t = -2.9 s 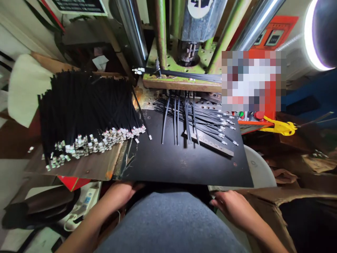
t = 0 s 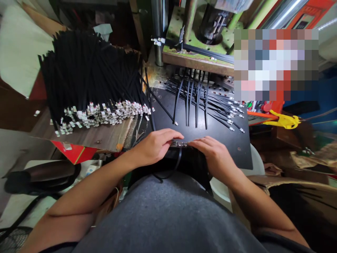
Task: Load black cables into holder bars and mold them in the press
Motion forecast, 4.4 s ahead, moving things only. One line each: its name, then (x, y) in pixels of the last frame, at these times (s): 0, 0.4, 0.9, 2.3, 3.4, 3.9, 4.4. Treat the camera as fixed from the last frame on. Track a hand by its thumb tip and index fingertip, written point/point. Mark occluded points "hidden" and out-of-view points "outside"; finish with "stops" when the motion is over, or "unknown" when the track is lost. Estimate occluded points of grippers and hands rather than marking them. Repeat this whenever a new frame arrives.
holder bar with black cables: (193, 88) (193, 88) (193, 88) (193, 88) (193, 88) (193, 88) (198, 74)
bunch of black cables: (205, 176) (216, 168) (214, 176) (216, 175) (208, 166) hidden hidden
single black cable: (176, 166) (177, 164) (176, 166) (162, 153) stops
left hand: (173, 141)/(184, 137) (173, 136)/(188, 133) (169, 147)/(176, 147) (153, 141)/(157, 138) (171, 90)/(184, 82) unknown
right hand: (199, 147)/(189, 146) (204, 145)/(199, 142) (198, 151)/(191, 149) (207, 150)/(201, 149) (209, 75)/(208, 71) (229, 85)/(231, 86) (223, 71)/(218, 65)

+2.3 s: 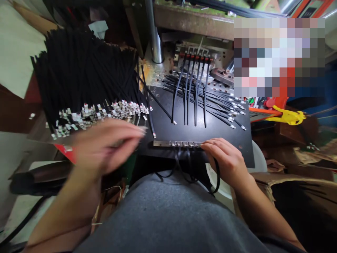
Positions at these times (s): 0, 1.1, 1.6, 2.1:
bunch of black cables: (216, 176) (208, 166) hidden hidden
left hand: (149, 142)/(153, 139) (168, 89)/(181, 79) unknown
right hand: (207, 150)/(200, 149) (207, 71)/(206, 66) (229, 81)/(231, 82) (223, 66)/(217, 60)

